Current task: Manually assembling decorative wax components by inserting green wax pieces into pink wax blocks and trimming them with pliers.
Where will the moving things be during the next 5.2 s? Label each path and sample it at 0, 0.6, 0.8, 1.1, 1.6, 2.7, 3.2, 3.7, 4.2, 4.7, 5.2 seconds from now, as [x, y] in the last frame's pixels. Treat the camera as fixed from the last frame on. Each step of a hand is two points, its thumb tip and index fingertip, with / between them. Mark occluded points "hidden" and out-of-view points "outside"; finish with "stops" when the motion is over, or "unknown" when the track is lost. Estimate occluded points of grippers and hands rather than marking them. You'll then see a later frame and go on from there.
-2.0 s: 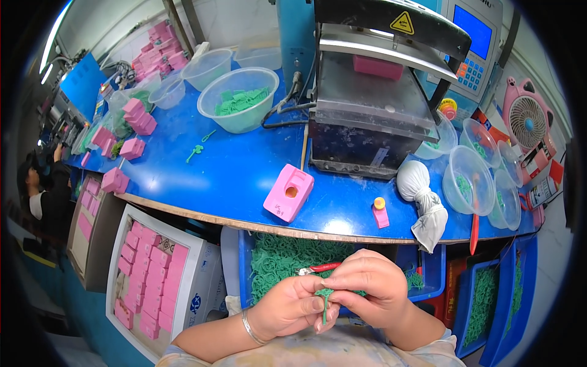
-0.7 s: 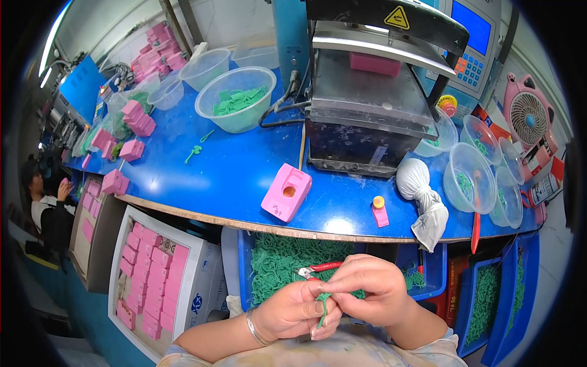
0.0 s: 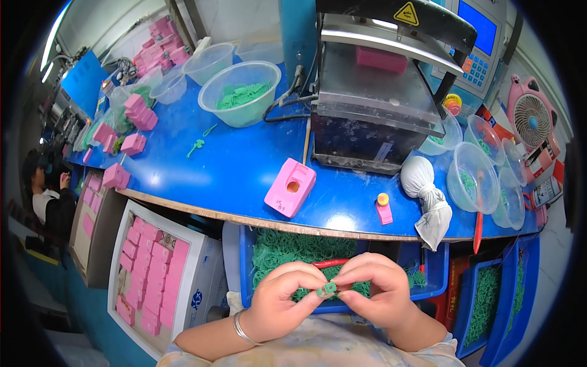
small green wax piece: [328, 290] [328, 292] [328, 291] [330, 290] [329, 291] [333, 293] [337, 292] [329, 296] [297, 286] [272, 261] [263, 277]
wooden-handled craft knife: [306, 143] [306, 143] [306, 143] [306, 143] [306, 143] [306, 143] [306, 143] [306, 143] [306, 143] [306, 143] [295, 134]
left hand: [324, 295]/[324, 288] [318, 297]/[322, 287] [318, 297]/[322, 287] [322, 297]/[323, 289] [324, 300]/[325, 288] [322, 301]/[327, 290] [328, 307]/[325, 289] [330, 308]/[332, 283] [308, 294]/[304, 275] [282, 268]/[280, 251] [267, 281]/[265, 268]
right hand: [339, 292]/[337, 279] [337, 292]/[336, 285] [335, 291]/[334, 281] [331, 291]/[331, 281] [330, 292]/[330, 283] [336, 293]/[335, 280] [341, 291]/[343, 283] [330, 299]/[336, 290] [368, 270]/[370, 259] [396, 250]/[402, 240] [292, 166]/[294, 164]

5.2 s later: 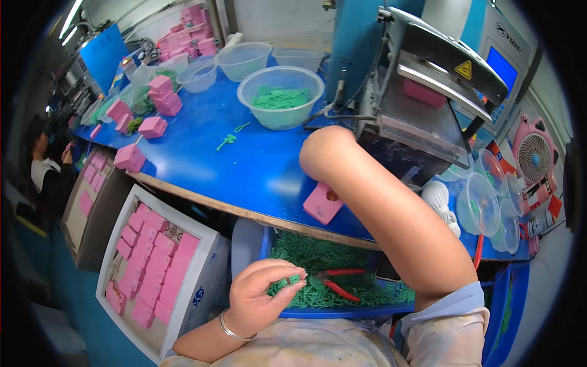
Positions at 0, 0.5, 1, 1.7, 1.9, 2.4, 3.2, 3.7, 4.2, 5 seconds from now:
small green wax piece: [292, 279] [262, 272] [275, 277] [304, 282] [309, 285] [325, 292] [329, 297] stops
wooden-handled craft knife: [334, 145] [324, 138] [349, 163] [391, 211] [422, 227] [400, 296] [399, 307] [395, 310] stops
left hand: [294, 283]/[297, 270] [275, 279]/[271, 259] [283, 279]/[282, 268] [308, 286]/[310, 272] [313, 290]/[318, 276] [319, 292]/[332, 281] [321, 299]/[334, 285] stops
right hand: [324, 175]/[325, 174] [298, 172]/[297, 165] [311, 160]/[308, 153] [380, 206]/[377, 197] [401, 219]/[392, 211] [353, 301]/[362, 288] [349, 306]/[364, 298] stops

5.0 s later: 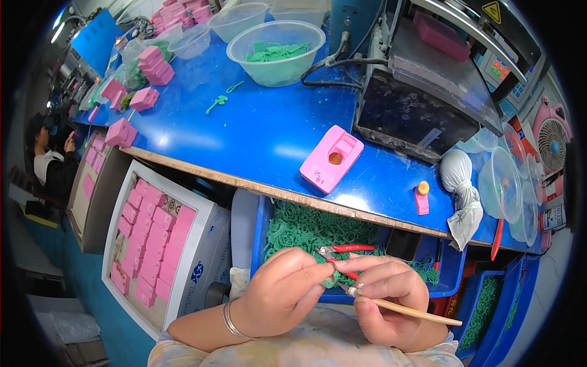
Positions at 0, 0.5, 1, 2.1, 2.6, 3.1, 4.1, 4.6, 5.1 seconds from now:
small green wax piece: [330, 281] [331, 280] [332, 281] [326, 270] [331, 271] [329, 273] [330, 272] [330, 276] [332, 279]
wooden-handled craft knife: [403, 309] [395, 315] [399, 309] [404, 314] [417, 279] [410, 295] [370, 271] stops
left hand: [317, 285]/[334, 265] [317, 286]/[331, 265] [318, 286]/[334, 264] [328, 276]/[337, 269] [331, 279]/[341, 272] [325, 278]/[343, 273] [330, 282]/[326, 273] [326, 285]/[330, 275] [328, 287]/[330, 277]
right hand: [348, 298]/[364, 289] [351, 296]/[355, 287] [352, 296]/[358, 289] [369, 306]/[371, 293] [379, 283]/[383, 275] [378, 293]/[380, 286] [335, 282]/[341, 270] [345, 284]/[345, 276] [346, 287]/[347, 278]

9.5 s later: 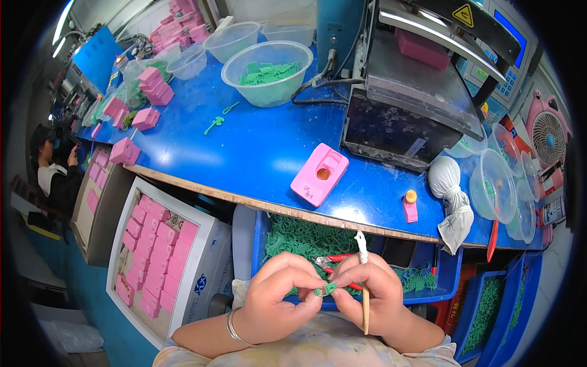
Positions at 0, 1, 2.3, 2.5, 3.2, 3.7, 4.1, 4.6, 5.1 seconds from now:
small green wax piece: [327, 289] [316, 287] [322, 290] [321, 290] [324, 287] [324, 271] [326, 266] [327, 278] [325, 271]
wooden-handled craft knife: [365, 283] [385, 318] [380, 328] [382, 326] [411, 269] [373, 193] stops
left hand: [318, 291]/[320, 283] [309, 290]/[322, 279] [313, 292]/[324, 279] [313, 292]/[324, 278] [314, 288]/[322, 278] [319, 279]/[318, 273] [323, 280]/[321, 268] [320, 287]/[327, 276] [325, 288]/[325, 281]
right hand: [330, 294]/[337, 283] [372, 316]/[365, 296] [357, 321]/[341, 316] [357, 322]/[344, 316] [386, 269]/[388, 252] [350, 282]/[353, 271] [321, 296]/[326, 289] [329, 285]/[330, 289] [336, 281]/[333, 273]

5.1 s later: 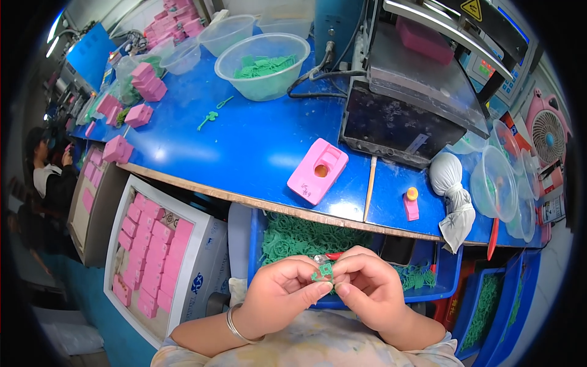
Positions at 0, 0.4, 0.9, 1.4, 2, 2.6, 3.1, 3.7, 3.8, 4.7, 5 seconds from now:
small green wax piece: [324, 272] [330, 278] [337, 282] [338, 288] [498, 175] hidden hidden hidden hidden hidden hidden
pink rubber mold with round hole: [317, 172] [317, 172] [317, 172] [317, 172] [317, 172] [336, 244] [265, 276] [281, 290] [278, 302] [268, 269] [231, 271]
white cloth powder pouch: [453, 196] [453, 196] [453, 196] [453, 196] [453, 196] [453, 196] [456, 183] [333, 291] [359, 305] [434, 210] [434, 210]
left hand: [325, 289]/[324, 282] [324, 287]/[326, 277] [327, 293]/[332, 285] [327, 299]/[331, 289] [325, 196]/[290, 154] [327, 214]/[332, 191] [266, 247]/[271, 253] [266, 246]/[309, 250] [270, 257]/[305, 284] [276, 269]/[280, 256] [245, 270]/[245, 250]
right hand: [336, 283]/[333, 274] [334, 286]/[333, 275] [335, 281]/[329, 275] [336, 282]/[328, 273] [496, 184]/[497, 186] [359, 290]/[380, 245] [444, 184]/[459, 169] [344, 303]/[340, 289] [351, 311]/[355, 314] [280, 155]/[269, 94] [249, 260]/[246, 237]

